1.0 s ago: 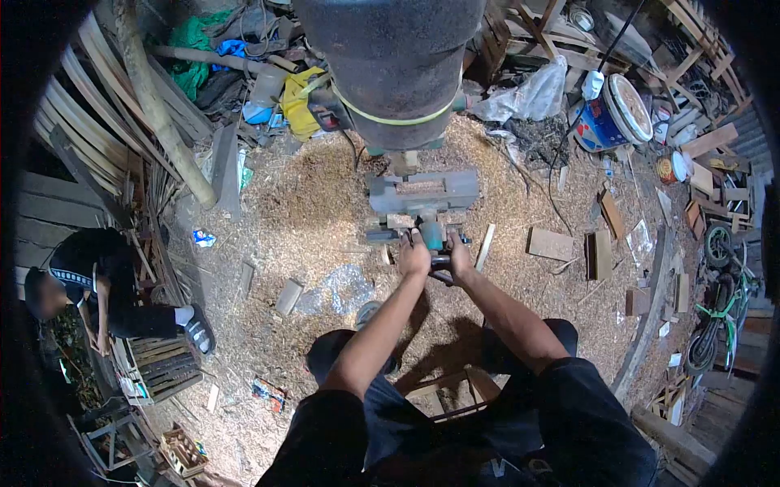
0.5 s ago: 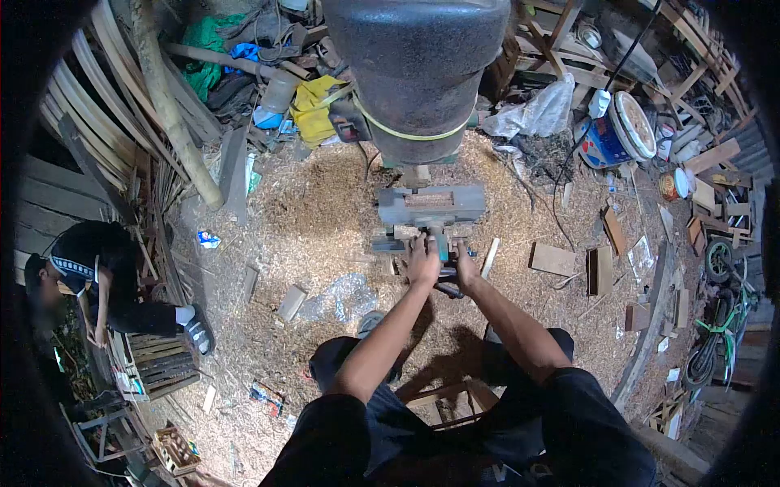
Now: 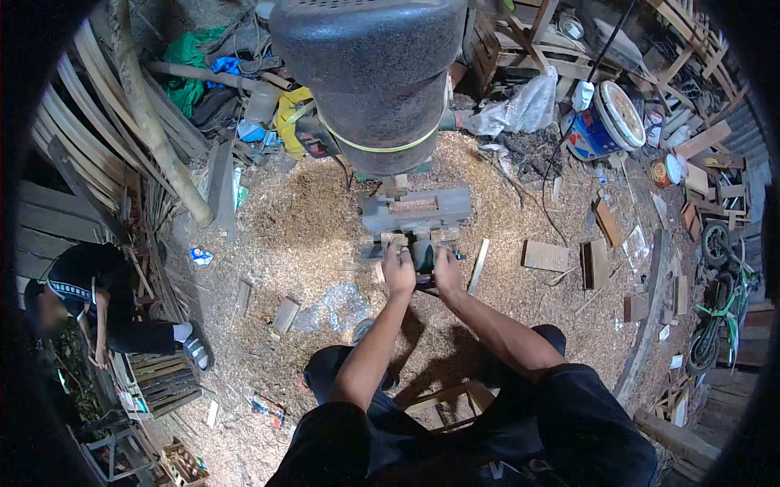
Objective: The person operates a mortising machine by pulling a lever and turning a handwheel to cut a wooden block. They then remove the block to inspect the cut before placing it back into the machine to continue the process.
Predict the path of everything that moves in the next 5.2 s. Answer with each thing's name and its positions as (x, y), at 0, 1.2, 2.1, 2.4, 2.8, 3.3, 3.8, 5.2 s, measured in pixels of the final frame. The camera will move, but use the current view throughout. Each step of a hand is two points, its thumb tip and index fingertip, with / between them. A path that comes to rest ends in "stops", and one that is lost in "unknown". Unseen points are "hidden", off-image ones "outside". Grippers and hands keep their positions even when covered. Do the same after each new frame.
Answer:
left hand: (404, 250)/(397, 240) (403, 258)/(400, 239) (401, 261)/(400, 246) (352, 220)/(338, 208) (304, 174)/(285, 150) (298, 170)/(304, 135) outside outside
right hand: (440, 245)/(435, 250) (437, 257)/(432, 262) (433, 265)/(436, 273) (447, 225)/(448, 235) (487, 101)/(481, 124) (492, 25)/(481, 41) outside outside

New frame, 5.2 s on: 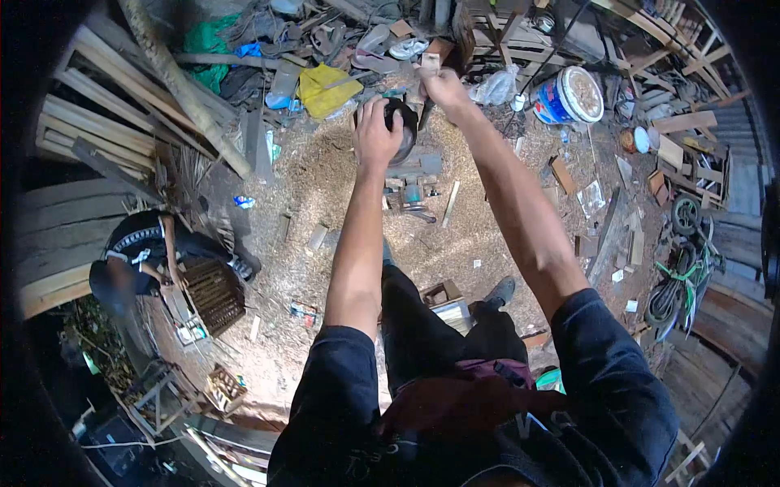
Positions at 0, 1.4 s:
long teal machine lever: (427, 107) (422, 132)
right hand: (416, 68)/(419, 91) (422, 133)/(430, 141)

